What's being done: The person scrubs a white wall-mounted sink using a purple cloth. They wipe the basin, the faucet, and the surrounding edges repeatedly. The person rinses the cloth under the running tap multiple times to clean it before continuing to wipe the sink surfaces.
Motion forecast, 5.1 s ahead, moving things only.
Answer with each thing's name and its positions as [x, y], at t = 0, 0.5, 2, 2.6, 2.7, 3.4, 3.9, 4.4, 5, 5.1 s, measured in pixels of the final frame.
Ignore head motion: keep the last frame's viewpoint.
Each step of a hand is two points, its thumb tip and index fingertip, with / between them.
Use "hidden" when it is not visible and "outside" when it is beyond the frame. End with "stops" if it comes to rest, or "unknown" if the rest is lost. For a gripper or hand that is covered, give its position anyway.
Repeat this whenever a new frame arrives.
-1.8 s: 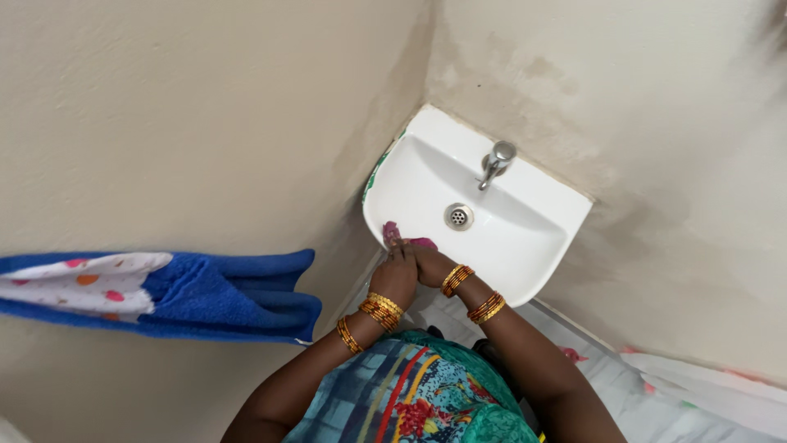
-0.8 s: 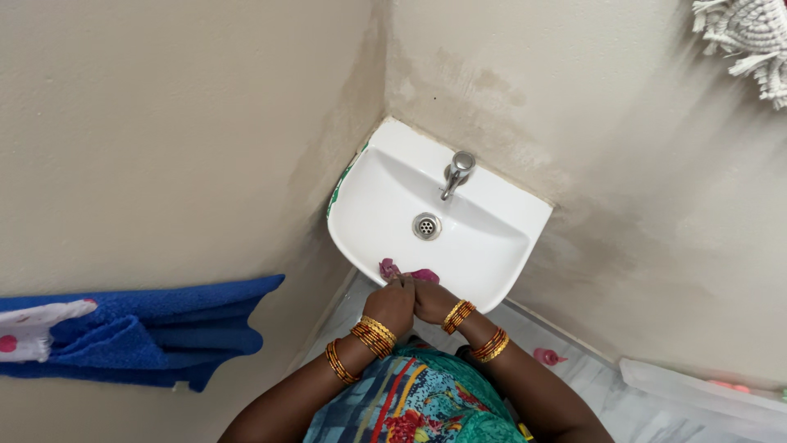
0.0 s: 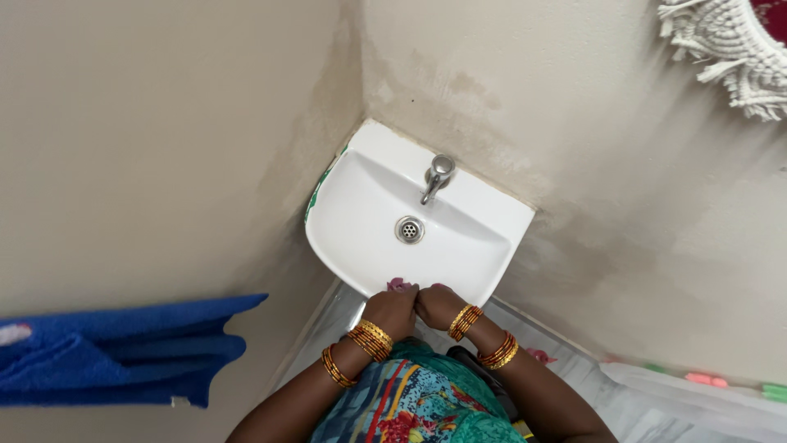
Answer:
purple cloth: [403, 285] [447, 270] [442, 224] [445, 252] [457, 254] [468, 229] [459, 231] [457, 243] [459, 273] [458, 279]
left hand: [410, 308]/[416, 290] [420, 301]/[434, 281] [433, 267]/[436, 228] [429, 272]/[436, 262] [434, 266]/[438, 255] [450, 271]/[459, 237] [448, 270]/[454, 237] [441, 278]/[453, 253] [435, 300]/[450, 287] [432, 304]/[448, 294]
right hand: [417, 306]/[422, 309] [434, 296]/[435, 288] [435, 243]/[442, 224] [436, 268]/[442, 263] [438, 264]/[443, 262] [442, 252]/[458, 232] [442, 252]/[457, 234] [449, 263]/[459, 249] [450, 295]/[459, 281] [448, 302]/[458, 288]

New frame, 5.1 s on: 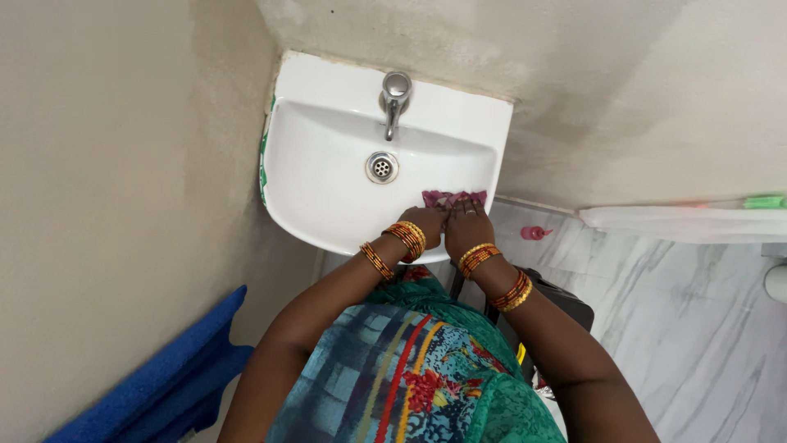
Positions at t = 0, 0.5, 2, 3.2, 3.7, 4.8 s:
purple cloth: [453, 198] [453, 218] [422, 136] [427, 150] [425, 170] [431, 150]
left hand: [433, 231]/[446, 216] [426, 245]/[435, 237] [402, 172]/[408, 142] [409, 199]/[415, 163] [406, 219]/[411, 182] [418, 195]/[420, 157]
right hand: [449, 225]/[455, 207] [447, 245]/[450, 227] [422, 160]/[421, 137] [414, 171]/[421, 155] [414, 190]/[420, 180] [425, 170]/[427, 162]

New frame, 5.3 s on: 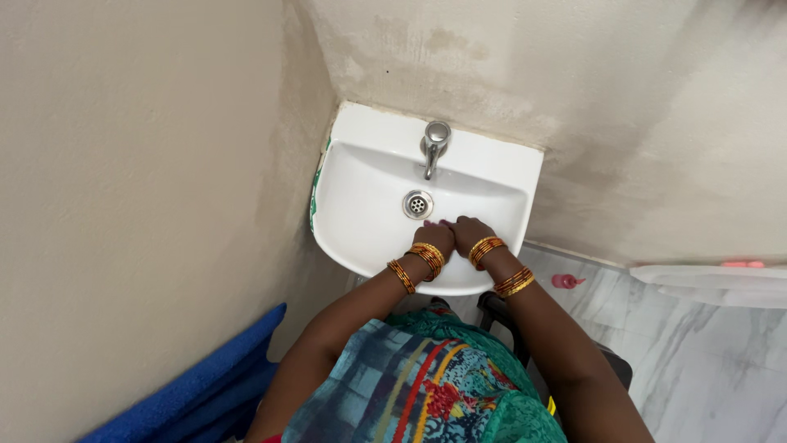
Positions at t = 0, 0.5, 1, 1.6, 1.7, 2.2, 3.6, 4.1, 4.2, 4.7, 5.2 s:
purple cloth: [444, 223] [472, 193] [466, 197] [468, 206] [469, 212] [464, 237] [422, 181] [420, 185] [420, 190] [412, 212] [405, 231]
left hand: [447, 244]/[444, 238] [450, 218]/[454, 191] [452, 230]/[451, 196] [452, 237]/[453, 206] [450, 244]/[453, 211] [443, 268]/[445, 237] [406, 208]/[408, 193] [405, 204]/[405, 193] [405, 207]/[403, 205] [396, 231]/[393, 234] [389, 248]/[385, 247]
right hand: [458, 242]/[453, 232] [459, 208]/[460, 191] [454, 214]/[456, 200] [455, 222]/[457, 208] [454, 229]/[457, 214] [450, 260]/[451, 249] [423, 219]/[418, 194] [426, 213]/[414, 191] [426, 217]/[414, 198] [421, 240]/[408, 230] [418, 255]/[400, 251]

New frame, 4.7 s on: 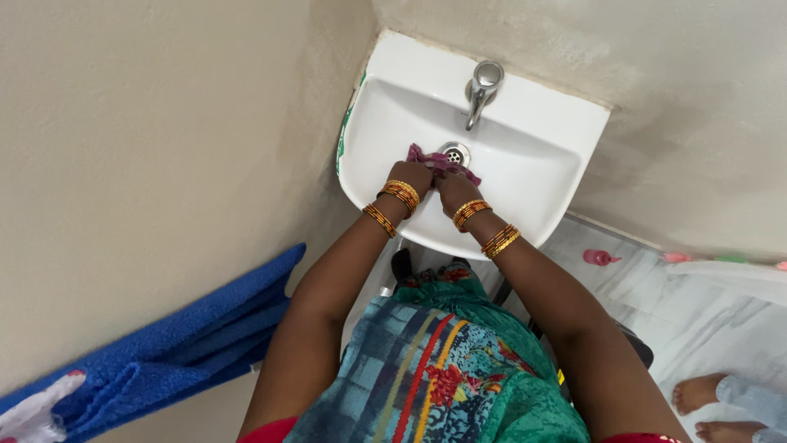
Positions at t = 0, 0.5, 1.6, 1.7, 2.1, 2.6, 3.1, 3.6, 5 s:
purple cloth: [441, 164] [432, 184] [428, 214] [426, 201] [388, 84] [388, 99] [388, 122] [384, 155] [417, 121]
left hand: [423, 182]/[419, 185] [414, 200]/[410, 198] [418, 211]/[416, 209] [416, 195]/[413, 195] [375, 114]/[377, 91] [373, 122]/[370, 95] [369, 144]/[365, 132] [364, 179]/[361, 182] [387, 147]/[397, 125]
right hand: [448, 195]/[435, 183] [443, 209]/[425, 204] [435, 216]/[429, 205] [429, 197]/[428, 192] [387, 139]/[387, 99] [379, 130]/[375, 97] [384, 148]/[366, 130] [390, 181]/[367, 170] [419, 148]/[405, 129]

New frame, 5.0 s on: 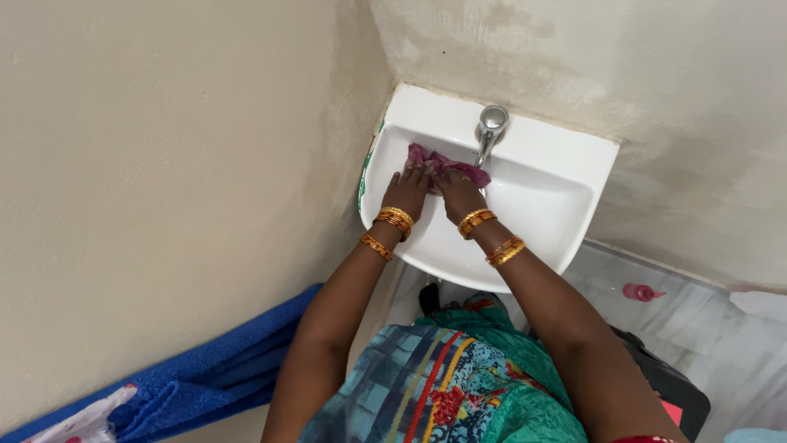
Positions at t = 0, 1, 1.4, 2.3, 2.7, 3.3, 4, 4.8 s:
purple cloth: [445, 166] [449, 198] [446, 219] [452, 248] [458, 258] [467, 261] [482, 260] [494, 249]
left hand: [417, 192]/[426, 171] [425, 219]/[434, 210] [420, 240]/[425, 238] [429, 263]/[428, 259] [438, 271]/[440, 268] [440, 280]/[454, 277] [462, 280]/[470, 275] [481, 259]/[482, 259]
right hand: [449, 192]/[434, 175] [451, 216]/[441, 206] [450, 239]/[439, 233] [470, 270]/[446, 262] [479, 281]/[462, 274] [483, 284]/[463, 273] [487, 283]/[483, 272] [495, 265]/[500, 264]

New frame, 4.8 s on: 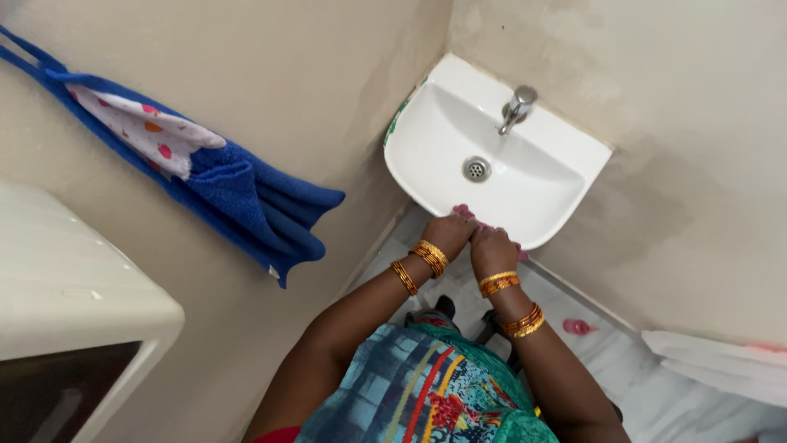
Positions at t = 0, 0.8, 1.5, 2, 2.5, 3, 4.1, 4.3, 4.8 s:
purple cloth: [480, 225] [386, 165] [409, 190] [439, 213] [470, 228] [500, 233] [553, 215] [559, 200] [569, 185]
left hand: [467, 231]/[466, 233] [368, 179]/[376, 165] [392, 207]/[397, 193] [421, 231]/[428, 215] [451, 245]/[457, 230] [484, 253]/[487, 240] [541, 237]/[544, 223] [550, 225]/[554, 205] [560, 208]/[561, 189]
right hand: [478, 238]/[480, 241] [385, 181]/[378, 164] [407, 215]/[403, 196] [437, 241]/[434, 220] [467, 257]/[465, 235] [499, 265]/[498, 244] [559, 234]/[555, 221] [564, 216]/[562, 206] [570, 198]/[568, 190]

